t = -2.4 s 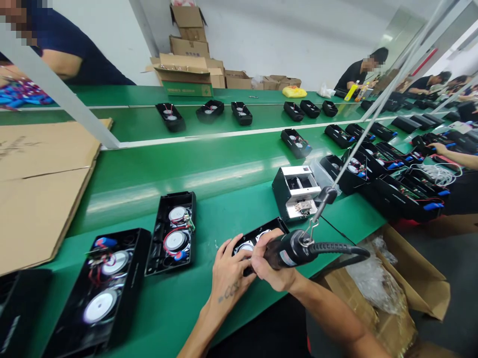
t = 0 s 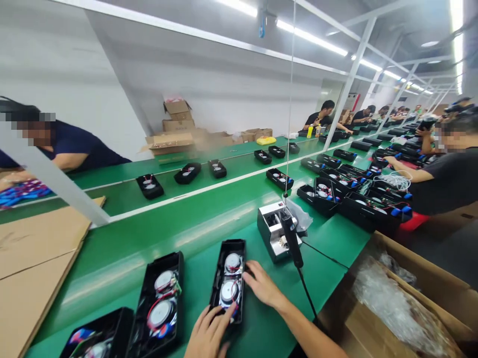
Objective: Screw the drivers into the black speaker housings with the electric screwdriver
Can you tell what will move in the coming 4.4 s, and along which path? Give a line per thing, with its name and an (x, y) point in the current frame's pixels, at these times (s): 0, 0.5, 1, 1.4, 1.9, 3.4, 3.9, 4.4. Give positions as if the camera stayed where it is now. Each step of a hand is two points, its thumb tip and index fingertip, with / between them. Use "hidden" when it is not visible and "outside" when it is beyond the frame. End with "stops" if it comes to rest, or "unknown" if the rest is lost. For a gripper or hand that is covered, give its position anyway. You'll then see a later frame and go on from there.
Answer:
black speaker housing with two drivers: (230, 280) (222, 215) (216, 214) stops
black speaker housing with two drivers: (161, 301) (161, 301) (161, 301) (167, 303) (231, 329) (240, 311) (236, 305) (236, 304)
left hand: (220, 338)/(232, 305) (233, 227)/(228, 222) (192, 277)/(194, 264) (148, 309)/(155, 291) (217, 308)/(225, 296) (230, 352)/(227, 341) (227, 336)/(215, 331) (229, 336)/(217, 330)

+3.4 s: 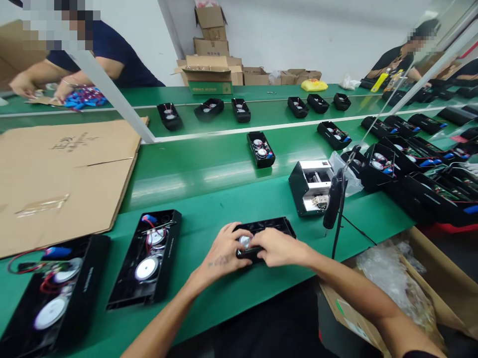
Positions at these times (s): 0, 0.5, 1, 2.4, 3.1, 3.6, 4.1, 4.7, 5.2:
black electric screwdriver: (334, 201) (334, 201) (334, 201) (352, 203) (347, 206) (296, 232) (288, 229) (283, 239) (340, 225)
black speaker housing with two drivers: (263, 241) (260, 235) (260, 234) (259, 240) (266, 233) (266, 232) (264, 232) (267, 231) (262, 235)
left hand: (250, 263)/(248, 256) (250, 253)/(240, 247) (251, 254)/(242, 247) (249, 253)/(250, 255) (262, 246)/(259, 248) (260, 247)/(265, 241) (260, 247)/(265, 239) (258, 245)/(265, 236) (256, 248)/(256, 248)
right hand: (259, 258)/(249, 255) (258, 249)/(249, 239) (254, 253)/(247, 237) (336, 202)/(343, 195) (318, 211)/(324, 195) (259, 243)/(268, 223) (256, 239)/(265, 221) (250, 248)/(261, 239) (320, 211)/(324, 201)

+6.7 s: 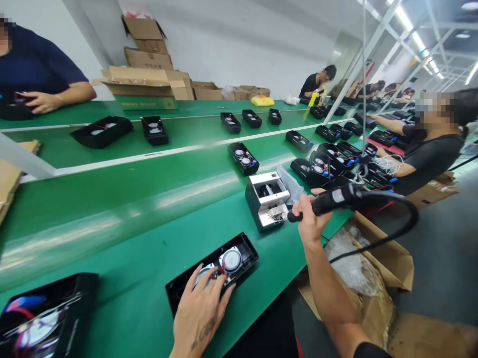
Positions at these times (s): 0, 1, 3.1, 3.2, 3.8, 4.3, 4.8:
black electric screwdriver: (325, 203) (311, 196) (288, 246) (302, 234) (286, 218) stops
black speaker housing with two drivers: (214, 274) (218, 275) (152, 307) (139, 320) (184, 286) (177, 173) (154, 180)
left hand: (229, 282)/(227, 279) (229, 282)/(228, 278) (188, 299)/(203, 285) (162, 313)/(187, 296) (198, 306)/(205, 309) (200, 184)/(193, 177) outside
right hand: (300, 197)/(309, 196) (291, 193)/(300, 189) (259, 251)/(267, 240) (281, 232)/(287, 223) (269, 253)/(274, 243) (248, 263)/(246, 262) unknown

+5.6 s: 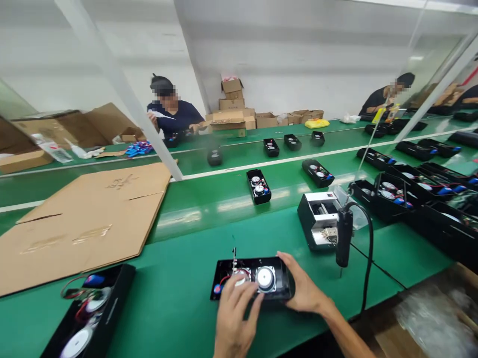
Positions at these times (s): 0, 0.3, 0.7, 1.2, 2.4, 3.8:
black speaker housing with two drivers: (252, 279) (270, 279) (268, 278) (266, 274) (277, 269) (274, 274)
left hand: (255, 294)/(257, 285) (246, 285)/(247, 292) (245, 288)/(250, 295) (244, 286)/(246, 287) (260, 295)/(262, 290) (260, 297)/(259, 293)
right hand: (284, 300)/(276, 256) (309, 285)/(289, 246) (252, 266)/(256, 261) (277, 282)/(271, 285) (275, 290)/(265, 281) (286, 265)/(284, 247)

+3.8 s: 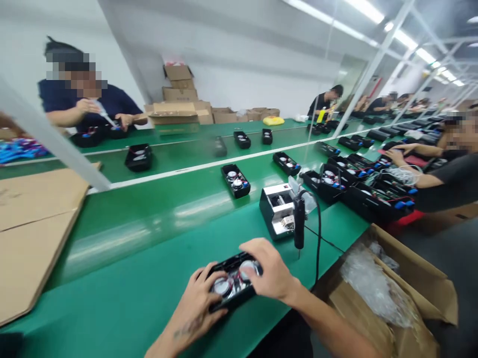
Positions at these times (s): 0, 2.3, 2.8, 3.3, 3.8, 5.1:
black electric screwdriver: (300, 223) hidden (255, 282) (288, 246) (300, 204) (289, 247)
black speaker housing with two drivers: (233, 280) (244, 270) (247, 268) (239, 274) (233, 278) (231, 279)
left hand: (226, 307)/(224, 303) (241, 293)/(243, 286) (237, 291)/(244, 278) (234, 295)/(235, 294) (240, 294)/(236, 293) (244, 291)/(245, 291)

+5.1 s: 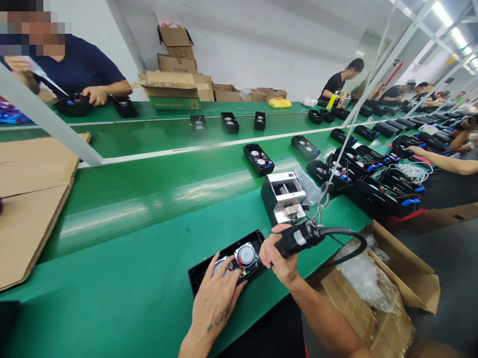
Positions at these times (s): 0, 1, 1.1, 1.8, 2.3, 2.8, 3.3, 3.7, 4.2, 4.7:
black electric screwdriver: (295, 240) (278, 264) (276, 260) (300, 209) stops
left hand: (241, 277)/(241, 276) (242, 278)/(246, 275) (239, 278)/(244, 273) (221, 286)/(222, 285) (214, 276)/(213, 278) (215, 281)/(214, 282) stops
right hand: (268, 243)/(274, 233) (244, 269)/(257, 259) (248, 266)/(258, 256) (261, 269)/(254, 263) (242, 265)/(239, 267) (247, 269)/(240, 271) stops

